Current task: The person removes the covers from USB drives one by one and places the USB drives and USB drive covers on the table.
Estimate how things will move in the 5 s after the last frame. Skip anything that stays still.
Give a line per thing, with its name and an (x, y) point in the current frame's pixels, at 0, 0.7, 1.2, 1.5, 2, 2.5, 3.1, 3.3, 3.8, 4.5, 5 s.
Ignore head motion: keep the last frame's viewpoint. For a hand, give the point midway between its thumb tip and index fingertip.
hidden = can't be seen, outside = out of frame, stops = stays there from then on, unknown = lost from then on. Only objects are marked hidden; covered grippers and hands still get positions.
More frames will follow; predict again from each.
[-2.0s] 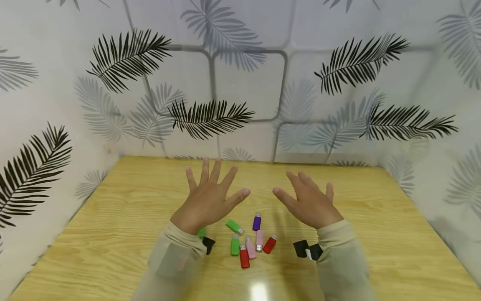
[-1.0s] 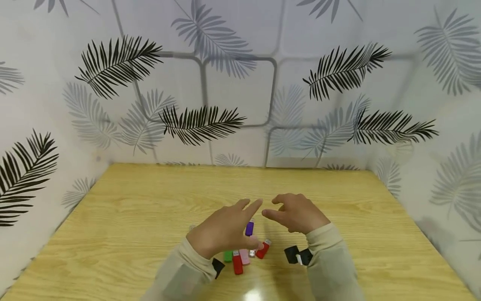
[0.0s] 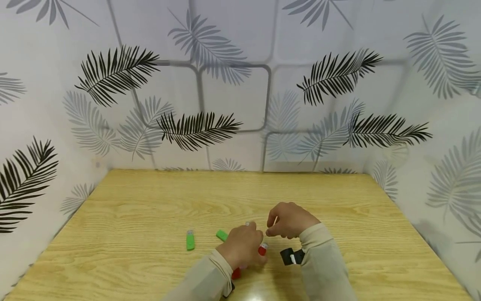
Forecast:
red USB drive: (262, 250) (261, 244) (239, 208) (239, 196) (236, 190) (231, 193) (233, 196) (234, 196) (235, 194) (234, 196) (231, 197)
clear USB cover: (265, 245) (269, 244) (250, 209) (251, 194) (248, 187) (245, 189) hidden hidden hidden (247, 197) (246, 199)
left hand: (260, 247) (257, 238) (240, 207) (241, 195) (239, 189) (243, 192) stops
right hand: (267, 225) (265, 221) (246, 205) (245, 190) (247, 183) (243, 188) (245, 191) (245, 192) (246, 191) (245, 194) (246, 197)

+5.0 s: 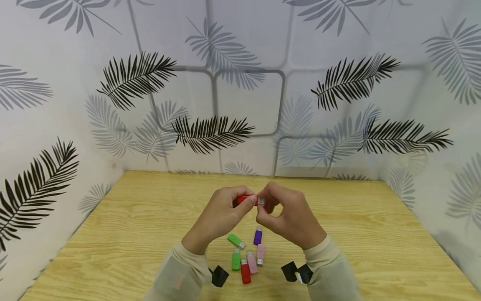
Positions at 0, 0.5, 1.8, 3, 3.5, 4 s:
red USB drive: (247, 200) (247, 202) (241, 197) (243, 191) (245, 193) (235, 208)
clear USB cover: (261, 201) (264, 203) hidden (273, 192) hidden hidden
left hand: (257, 197) (258, 199) (252, 195) (246, 187) (244, 191) (233, 205)
right hand: (259, 200) (263, 203) (254, 196) (271, 186) (270, 193) (272, 210)

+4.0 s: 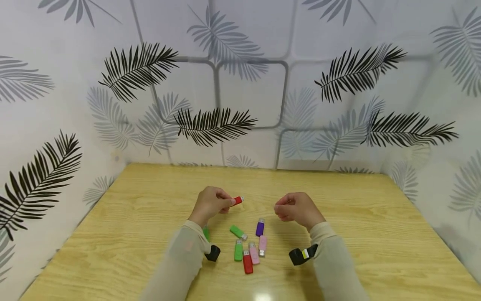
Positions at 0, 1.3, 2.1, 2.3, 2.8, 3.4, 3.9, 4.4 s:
red USB drive: (238, 201) (237, 214) stops
purple USB drive: (260, 228) (260, 228) (263, 224) (264, 220) (259, 202) (262, 187) (255, 183) (258, 187)
clear USB cover: (262, 221) (262, 221) (264, 218) (264, 215) (267, 204) (272, 185) (268, 183) (271, 186)
left hand: (235, 198) (236, 207) (246, 204) (246, 203) (250, 188) (262, 181) stops
right hand: (274, 203) (276, 212) (258, 216) (259, 214) (264, 191) (268, 180) stops

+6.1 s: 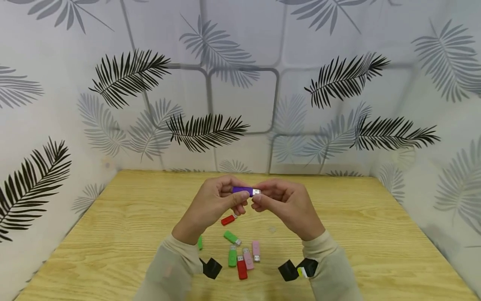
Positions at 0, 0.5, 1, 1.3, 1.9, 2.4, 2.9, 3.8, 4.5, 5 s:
purple USB drive: (243, 191) (232, 187) (240, 189) (242, 188) (247, 201) (247, 210) (240, 222) (235, 222) stops
clear USB cover: (258, 192) (282, 184) (280, 184) (276, 186) (271, 198) (270, 211) (271, 222) (273, 238) stops
left hand: (250, 189) (239, 185) (244, 185) (246, 186) (247, 199) (245, 208) (237, 220) stops
right hand: (255, 191) (276, 182) (276, 182) (272, 183) (269, 193) (267, 206) (269, 216) (273, 230) stops

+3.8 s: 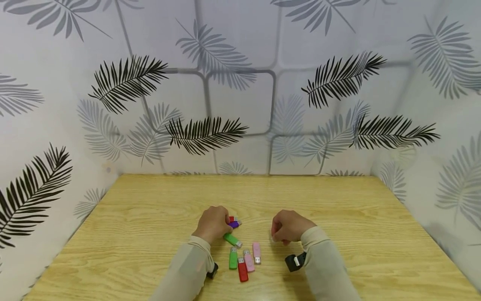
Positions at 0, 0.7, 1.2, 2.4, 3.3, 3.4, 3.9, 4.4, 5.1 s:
green USB drive: (232, 239) (232, 239) (232, 239) (235, 240) (238, 212) (238, 210) (242, 204) (246, 194) (241, 192)
clear USB cover: (239, 244) (239, 244) (239, 244) (241, 238) (246, 208) (248, 207) (254, 203) (258, 193) (255, 193)
left hand: (232, 222) (232, 222) (234, 222) (234, 235) (240, 211) (240, 209) (245, 203) (249, 191) (249, 191)
right hand: (273, 231) (274, 232) (275, 231) (272, 224) (266, 215) (265, 213) (252, 197) (254, 191) (251, 191)

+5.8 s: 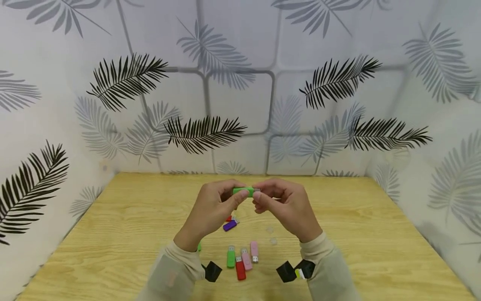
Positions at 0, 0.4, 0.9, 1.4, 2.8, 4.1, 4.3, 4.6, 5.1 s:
green USB drive: (243, 191) (242, 201) (246, 199) (235, 191) (242, 201) (236, 222) (235, 225) (233, 229) (232, 231)
clear USB cover: (256, 191) hidden hidden hidden (268, 203) hidden hidden hidden (273, 231)
left hand: (250, 191) (251, 201) (251, 198) (240, 190) (240, 199) (234, 219) (232, 221) (231, 223) (230, 226)
right hand: (254, 191) (253, 206) (258, 203) (272, 194) (266, 201) (275, 219) (275, 220) stops

